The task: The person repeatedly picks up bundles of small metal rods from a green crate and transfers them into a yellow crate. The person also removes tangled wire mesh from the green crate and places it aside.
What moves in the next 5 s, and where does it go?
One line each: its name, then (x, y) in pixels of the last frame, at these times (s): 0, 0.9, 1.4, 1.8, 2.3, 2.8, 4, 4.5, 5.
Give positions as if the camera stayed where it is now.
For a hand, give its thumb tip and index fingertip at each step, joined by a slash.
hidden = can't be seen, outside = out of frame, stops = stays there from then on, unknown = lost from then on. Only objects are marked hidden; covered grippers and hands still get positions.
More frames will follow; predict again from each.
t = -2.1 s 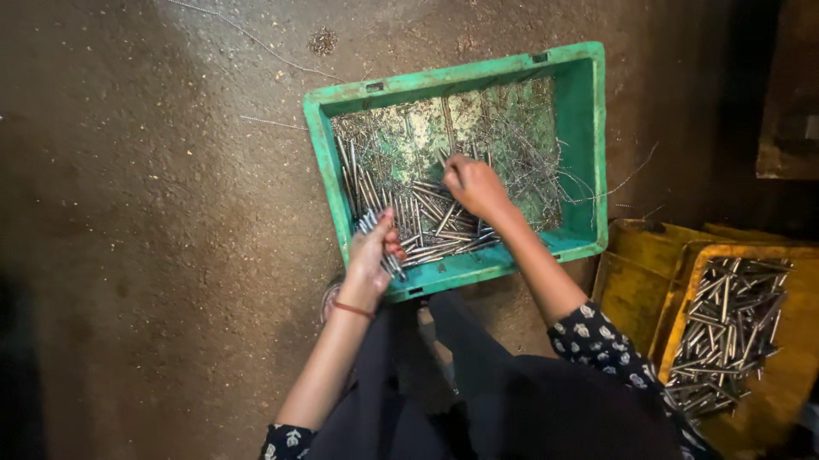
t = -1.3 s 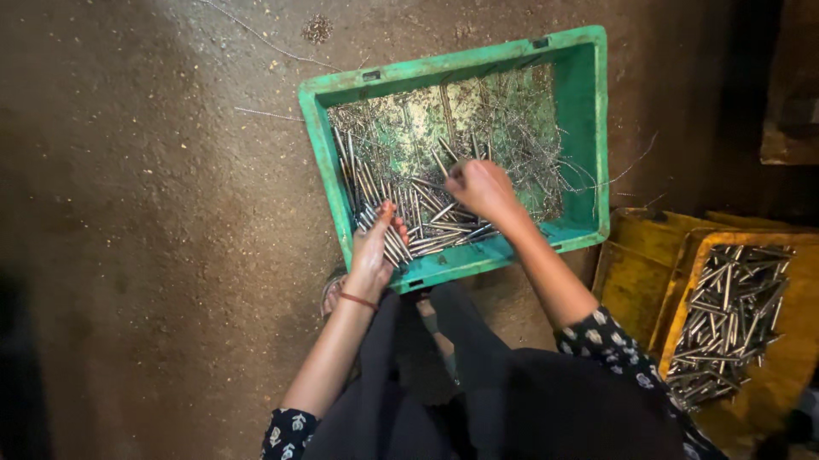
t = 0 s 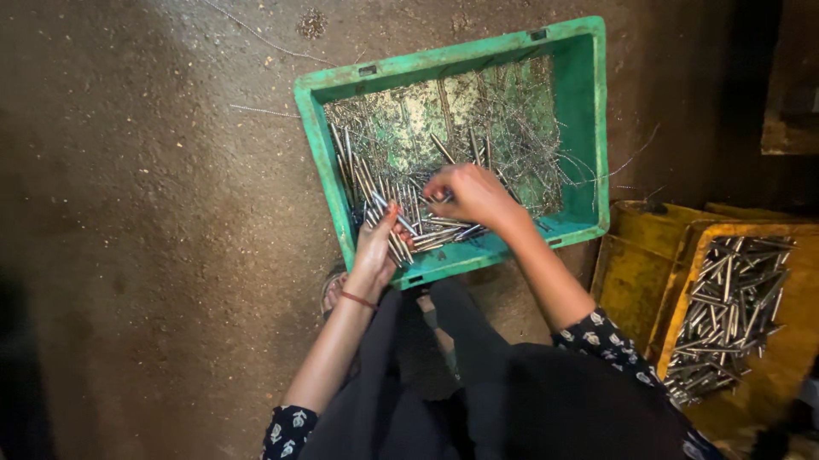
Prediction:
left hand: (392, 200)/(401, 209) (404, 215)/(401, 206) (400, 214)/(399, 209) (390, 211)/(392, 203) (402, 217)/(400, 213) (396, 216)/(395, 211) (383, 215)/(387, 209) (405, 233)/(397, 212) (401, 227)/(393, 209)
right hand: (433, 210)/(428, 196) (449, 152)/(456, 151) (468, 153)/(483, 154) (419, 224)/(426, 213) (454, 180)/(480, 189) (480, 191)/(490, 196) (465, 162)/(473, 149) (463, 182)/(480, 190) (484, 195)/(486, 194)

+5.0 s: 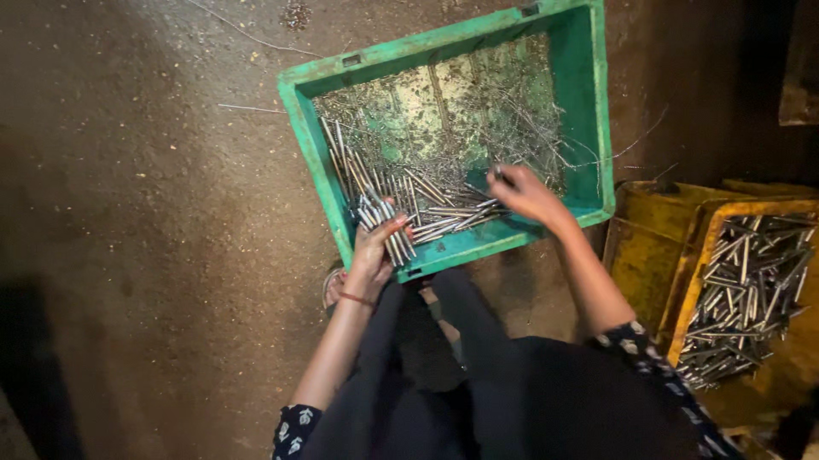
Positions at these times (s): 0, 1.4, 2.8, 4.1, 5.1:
bundle of metal rods: (385, 230) (387, 227) (388, 221) (383, 221) (590, 185)
left hand: (401, 219)/(392, 201) (397, 213)/(388, 197) (399, 208)/(390, 192) (394, 205)/(385, 188) (625, 213)/(609, 190)
right hand: (484, 182)/(487, 181) (436, 215)/(448, 200) (491, 162)/(476, 168) (426, 187)/(427, 184) (610, 230)/(611, 193)

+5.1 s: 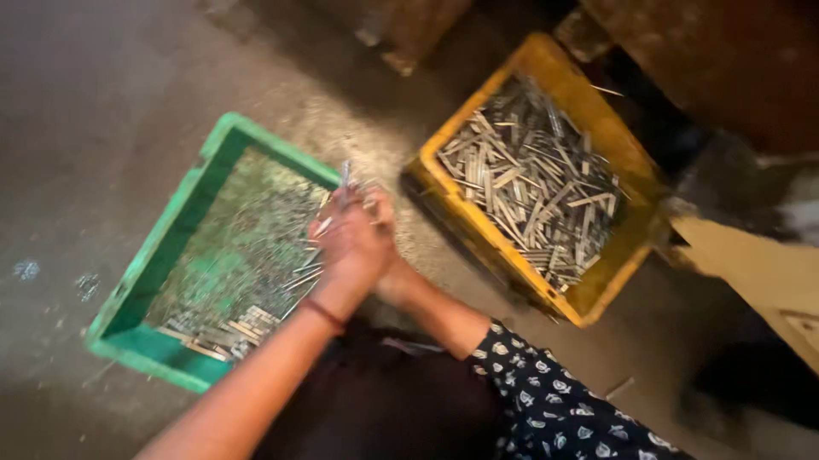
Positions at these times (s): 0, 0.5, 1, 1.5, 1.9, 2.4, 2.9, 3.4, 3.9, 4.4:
left hand: (381, 199)/(360, 195) (260, 221)/(237, 189) (264, 301)/(266, 291) (284, 313)/(285, 304) (264, 309)/(278, 295) (255, 313)/(282, 305) (256, 316)/(289, 319) (261, 312)/(289, 304) (240, 322)/(270, 332) (251, 307)/(268, 304)
right hand: (381, 220)/(374, 189) (678, 173)/(682, 169) (336, 245)/(333, 240) (331, 248)/(335, 249) (305, 270)/(305, 258) (325, 267)/(325, 255) (335, 252)/(337, 252) (318, 294)/(318, 287) (322, 281)/(329, 270) (286, 305)/(292, 297)

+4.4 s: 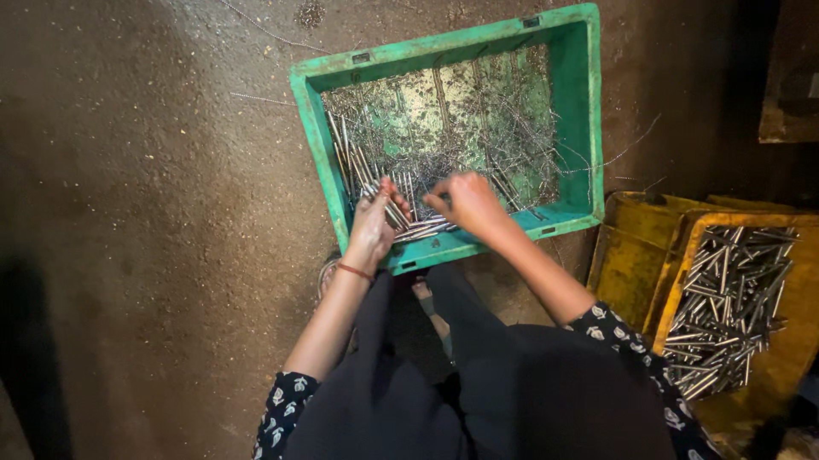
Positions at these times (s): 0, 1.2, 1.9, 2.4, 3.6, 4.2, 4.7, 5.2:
green plastic crate: (453, 138) (452, 137) (475, 89) (453, 124) stops
bundle of metal rods: (385, 207) (347, 200) (320, 114) (306, 151) (355, 169) (370, 187) (396, 196) (388, 184)
small bunch of metal rods: hidden hidden hidden hidden (425, 79) (440, 177) (430, 179) hidden
left hand: (386, 174)/(398, 185) (368, 196)/(358, 207) (347, 123)/(323, 134) (334, 143)/(312, 151) (368, 147)/(371, 159) (381, 155)/(382, 169) (394, 158)/(412, 160) (385, 158)/(392, 150)
right hand: (421, 204)/(428, 202) (452, 234)/(457, 208) (517, 180)/(488, 169) (443, 229)/(431, 215) (422, 83)/(426, 88) (426, 190)/(414, 182) (428, 181)/(415, 183) (469, 147)/(467, 139)

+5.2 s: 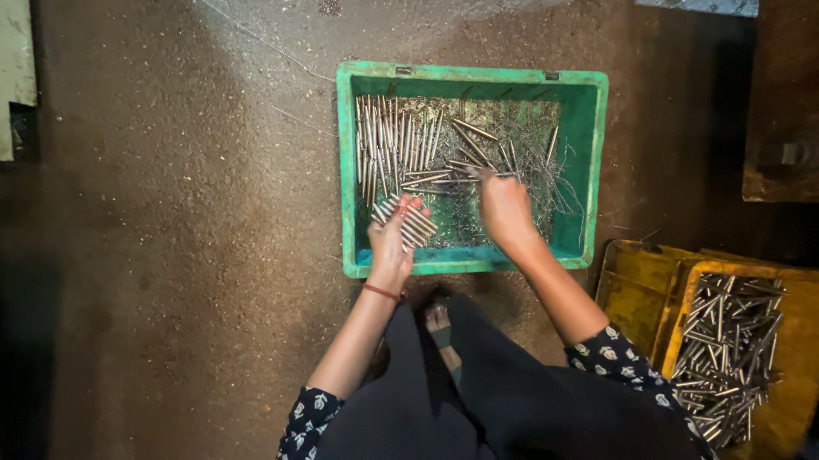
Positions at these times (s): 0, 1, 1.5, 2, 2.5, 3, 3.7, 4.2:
bundle of metal rods: (404, 221) (394, 225) stops
small bunch of metal rods: hidden hidden (445, 169) (420, 206) (460, 192) (452, 174) (478, 188) (461, 218)
left hand: (404, 197)/(411, 190) (394, 199)/(399, 198) (390, 204)/(394, 205) stops
right hand: (480, 193)/(478, 186) (430, 160)/(429, 146) (448, 165)/(444, 175) (413, 208)/(415, 191) (449, 188)/(464, 182) (448, 180)/(467, 164) (465, 161)/(455, 166) (441, 235)/(437, 225)

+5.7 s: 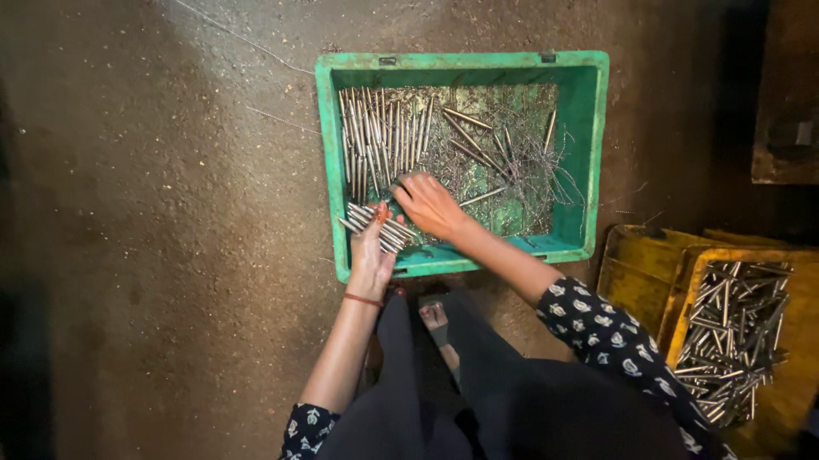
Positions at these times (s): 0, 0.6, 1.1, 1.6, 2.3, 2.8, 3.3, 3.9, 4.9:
bundle of metal rods: (379, 227) (380, 226) (380, 228) (393, 216) (386, 218) (380, 222) (388, 231) stops
small bunch of metal rods: hidden (453, 119) (446, 132) (489, 147) (478, 207) (488, 197) (462, 219) hidden hidden
left hand: (382, 201)/(381, 201) (384, 200)/(381, 202) (386, 203)/(380, 202) (401, 191)/(397, 191) (392, 194)/(390, 194) (388, 199)/(385, 200) (402, 210)/(396, 205) (407, 212)/(400, 199) (408, 212)/(401, 200)
right hand: (400, 200)/(392, 182) (438, 123)/(461, 113) (437, 140)/(459, 123) (460, 145)/(463, 144) (477, 216)/(484, 203) (474, 176)/(474, 189) (438, 224)/(444, 230) (459, 227)/(441, 208) (479, 182)/(470, 179)

